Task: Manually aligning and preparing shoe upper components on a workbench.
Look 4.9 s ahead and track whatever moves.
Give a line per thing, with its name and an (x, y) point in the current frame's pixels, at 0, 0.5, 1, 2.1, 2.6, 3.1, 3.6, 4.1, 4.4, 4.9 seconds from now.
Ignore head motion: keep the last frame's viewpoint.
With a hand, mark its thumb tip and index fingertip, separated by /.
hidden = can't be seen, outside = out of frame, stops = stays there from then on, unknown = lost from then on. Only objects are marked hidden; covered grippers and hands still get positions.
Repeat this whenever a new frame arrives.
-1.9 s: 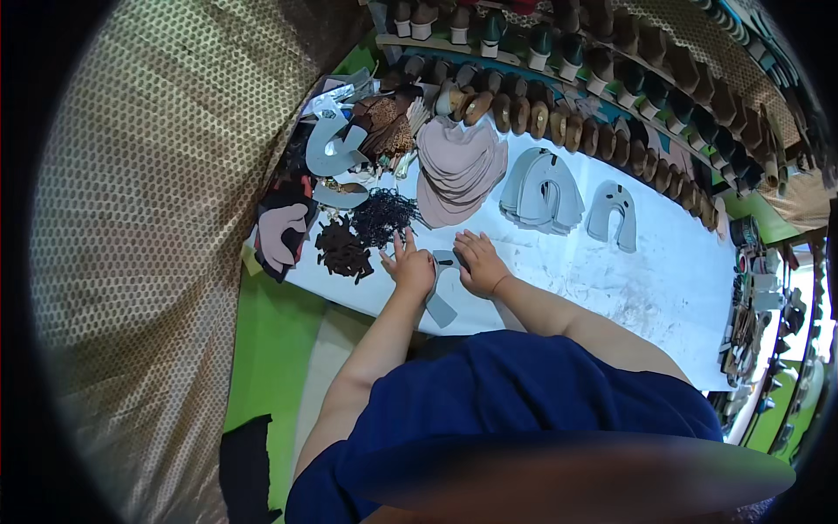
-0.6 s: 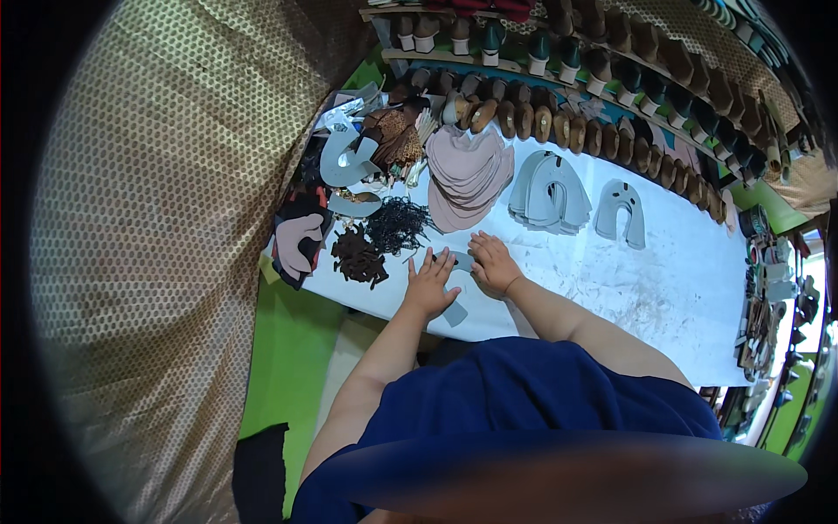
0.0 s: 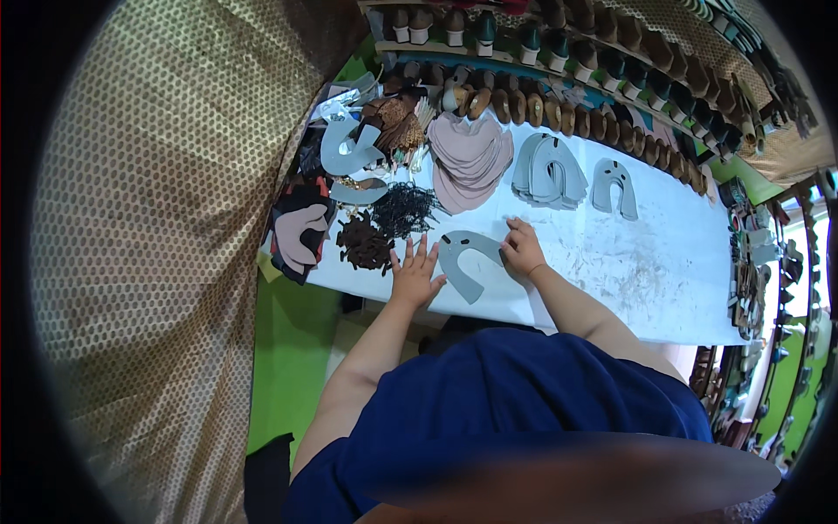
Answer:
small dark brown strip: hidden hidden hidden (432, 245) (430, 246) (430, 261) (431, 261) (457, 256) stops
left hand: (446, 279)/(437, 245) (402, 279)/(386, 244) (375, 291)/(340, 253) stops
right hand: (503, 246)/(507, 243) (478, 253)/(490, 220) (440, 265)/(446, 238) (450, 235)/(451, 233) (429, 248)/(432, 246) (432, 266)/(435, 264) (432, 264)/(432, 263) (456, 257)/(458, 258) (458, 256)/(459, 256) (462, 262)/(463, 257)

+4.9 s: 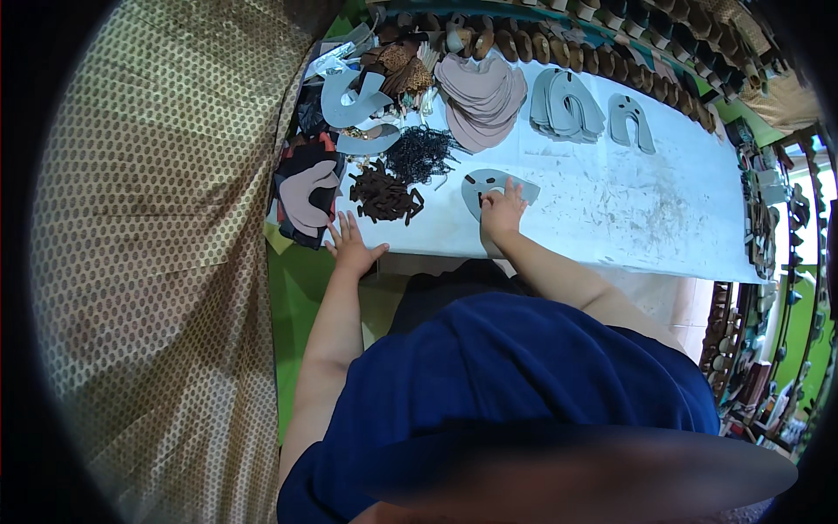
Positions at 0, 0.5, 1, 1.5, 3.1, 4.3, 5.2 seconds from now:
left hand: (386, 249)/(350, 211) (442, 231)/(437, 197) (470, 233)/(468, 202) (471, 234)/(471, 204) (469, 202)/(462, 197) stops
right hand: (485, 203)/(485, 199) (490, 215)/(480, 205) (489, 211)/(483, 194) (488, 218)/(479, 204) stops

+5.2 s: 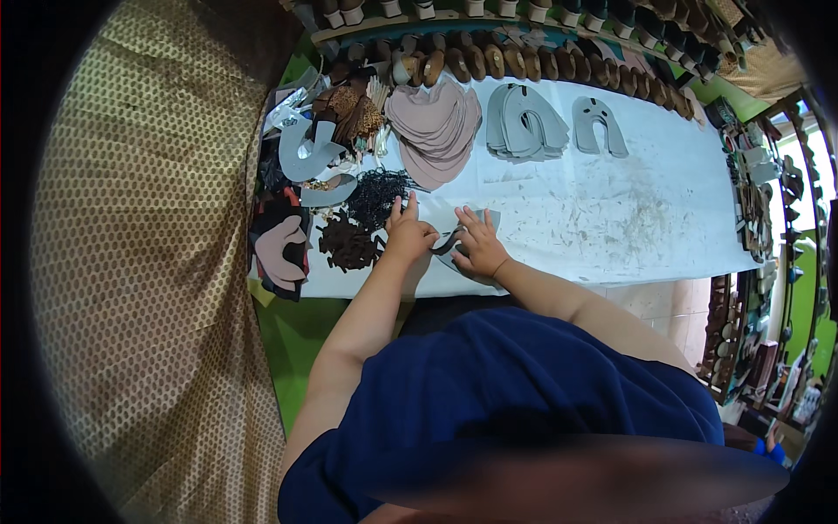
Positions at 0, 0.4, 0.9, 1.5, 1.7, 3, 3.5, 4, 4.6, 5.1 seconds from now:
left hand: (435, 241)/(435, 233) (435, 238)/(433, 232) (436, 236)/(436, 235) (433, 232)/(433, 230) (429, 229)/(430, 224) (413, 253)/(396, 219) (378, 272)/(331, 260) (386, 274)/(338, 252) (386, 275)/(343, 252) (387, 277)/(345, 253)

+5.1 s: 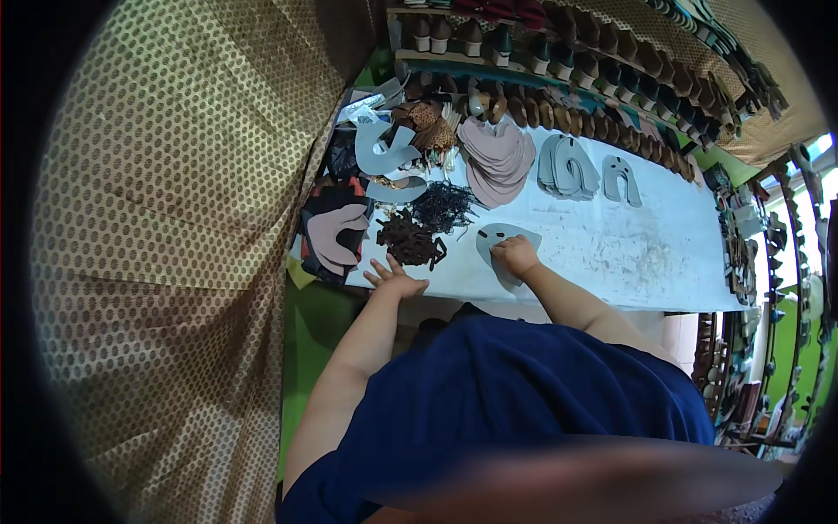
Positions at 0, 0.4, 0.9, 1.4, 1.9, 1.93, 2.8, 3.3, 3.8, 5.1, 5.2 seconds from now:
right hand: (498, 255)/(493, 252) (499, 255)/(497, 253) (502, 252)/(497, 246) (499, 255)/(494, 245) (502, 255)/(489, 244) (502, 254)/(488, 244) (561, 253)/(556, 225) (567, 253)/(558, 231) unknown

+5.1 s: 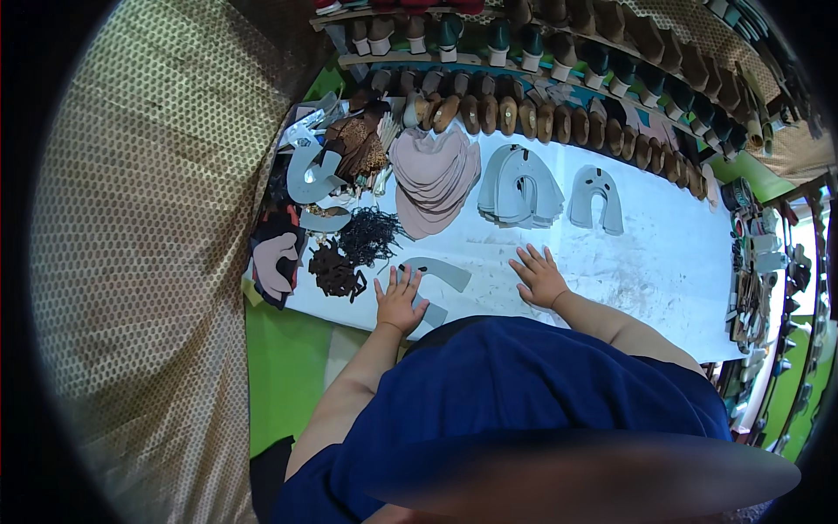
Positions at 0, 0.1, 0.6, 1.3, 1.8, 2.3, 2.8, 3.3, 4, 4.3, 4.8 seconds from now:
gray U-shaped shoe upper: (418, 270) (418, 269) (420, 270) (417, 271) (414, 272) (416, 268) (415, 273) (417, 269) (467, 257) (548, 260) (603, 258)

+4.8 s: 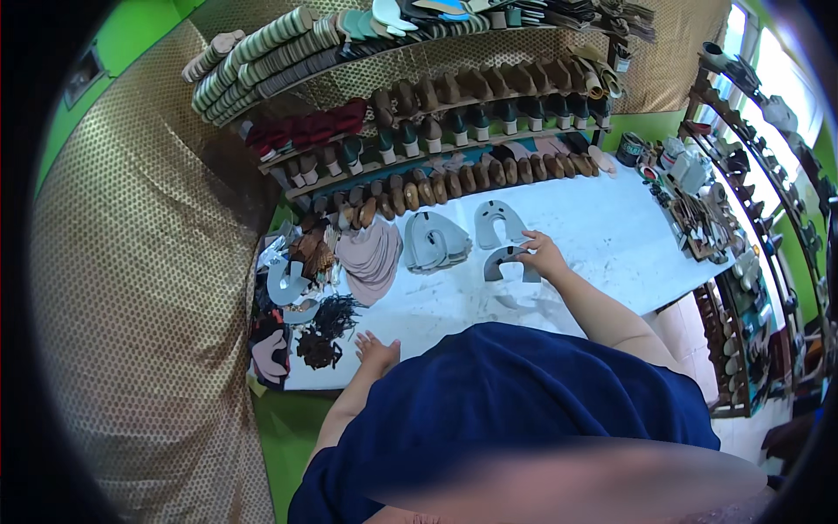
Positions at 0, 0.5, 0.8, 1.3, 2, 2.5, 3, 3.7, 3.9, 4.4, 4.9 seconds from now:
gray U-shaped shoe upper: (507, 255) (493, 219) (496, 217) stops
gray U-shaped shoe upper: (433, 228) (433, 228) (433, 228) (433, 228) (433, 228) (434, 227) (464, 243) (422, 313) (424, 318) (427, 315) (430, 313)
left hand: (401, 343)/(367, 331) (427, 356)/(383, 334) (422, 359)/(385, 327) (419, 363)/(385, 330) (420, 363)/(386, 330) (420, 361)/(386, 327) (418, 359)/(386, 324) (422, 358)/(390, 324) (420, 358)/(388, 323) (423, 354)/(393, 322) (344, 371)/(334, 368)
right hand: (519, 258)/(522, 253) (502, 226)/(505, 223) (503, 219)/(507, 216) (499, 214)/(505, 198) (433, 232)/(428, 216) (442, 230)/(435, 226) (468, 236)/(460, 237) (423, 316)/(405, 304) (443, 336)/(422, 319) (445, 333)/(425, 315) (446, 333)/(428, 313)

